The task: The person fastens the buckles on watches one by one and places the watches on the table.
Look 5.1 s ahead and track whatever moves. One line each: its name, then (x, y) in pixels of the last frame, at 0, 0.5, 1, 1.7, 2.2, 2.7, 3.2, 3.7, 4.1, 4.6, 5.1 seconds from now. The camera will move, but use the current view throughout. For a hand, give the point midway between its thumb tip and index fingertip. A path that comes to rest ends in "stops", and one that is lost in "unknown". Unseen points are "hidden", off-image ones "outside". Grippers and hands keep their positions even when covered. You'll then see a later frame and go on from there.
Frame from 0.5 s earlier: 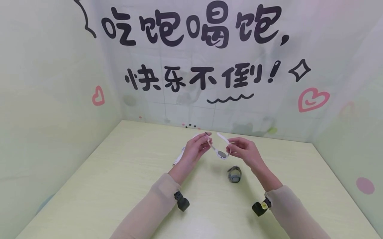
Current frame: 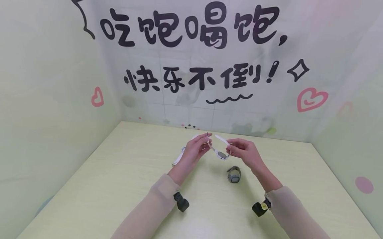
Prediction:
white square-faced watch: (222, 155) (223, 156) (223, 157) (222, 159) (222, 161) (220, 162) (217, 161) stops
left hand: (204, 136) (206, 137) (206, 139) (207, 140) (210, 143) (210, 143) (212, 144) (214, 145) (215, 146) (215, 147) (215, 149)
right hand: (222, 145) (222, 145) (222, 146) (220, 147) (219, 147) (218, 148) (210, 139) (213, 143) (216, 145) stops

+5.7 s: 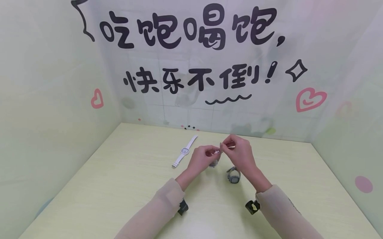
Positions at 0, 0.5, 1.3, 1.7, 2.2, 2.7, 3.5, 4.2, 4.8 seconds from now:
white square-faced watch: (214, 163) (214, 162) (213, 161) (213, 156) (214, 154) (214, 152) (215, 153) (217, 152) (218, 150)

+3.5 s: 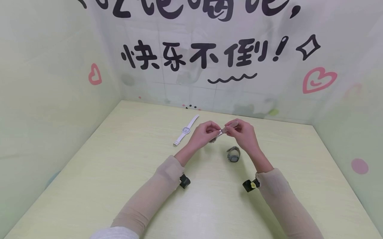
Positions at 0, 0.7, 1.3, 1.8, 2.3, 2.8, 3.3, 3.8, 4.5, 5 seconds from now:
white square-faced watch: (217, 136) (218, 134) (219, 133) (220, 132) (220, 133) (221, 132) (218, 129) (217, 130) (224, 130) (223, 132)
right hand: (220, 126) (219, 128) (217, 129) (216, 131) (216, 132) (215, 131) (214, 129) (212, 129) (217, 129) (219, 130)

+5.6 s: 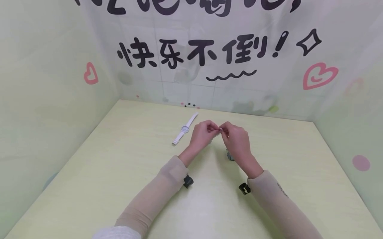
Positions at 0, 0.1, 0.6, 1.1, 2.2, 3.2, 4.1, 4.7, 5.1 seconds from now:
white square-faced watch: (220, 130) (219, 131) (214, 131) (211, 134) (215, 137) (215, 136) stops
right hand: (215, 130) (214, 130) (212, 128) (212, 128) (217, 120) (218, 119) (219, 124) (221, 126) (221, 127)

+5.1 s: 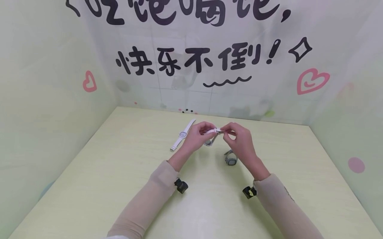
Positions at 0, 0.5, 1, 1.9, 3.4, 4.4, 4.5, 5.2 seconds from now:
left hand: (210, 131) (210, 132) (210, 133) (211, 135) (203, 136) (205, 135) (206, 135) (208, 132)
right hand: (218, 131) (218, 132) (215, 133) (212, 137) (209, 137) (214, 131) (215, 130) (217, 132)

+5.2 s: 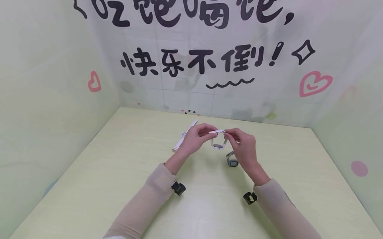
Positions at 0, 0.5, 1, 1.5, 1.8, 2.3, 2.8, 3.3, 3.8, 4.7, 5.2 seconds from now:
left hand: (211, 132) (213, 133) (211, 133) (211, 134) (211, 135) (212, 137) (207, 134) (204, 131) (205, 132) (204, 137) (203, 140)
right hand: (219, 133) (215, 134) (217, 134) (215, 135) (215, 136) (214, 137) (215, 138) (212, 141) (213, 138) (214, 136) (212, 139)

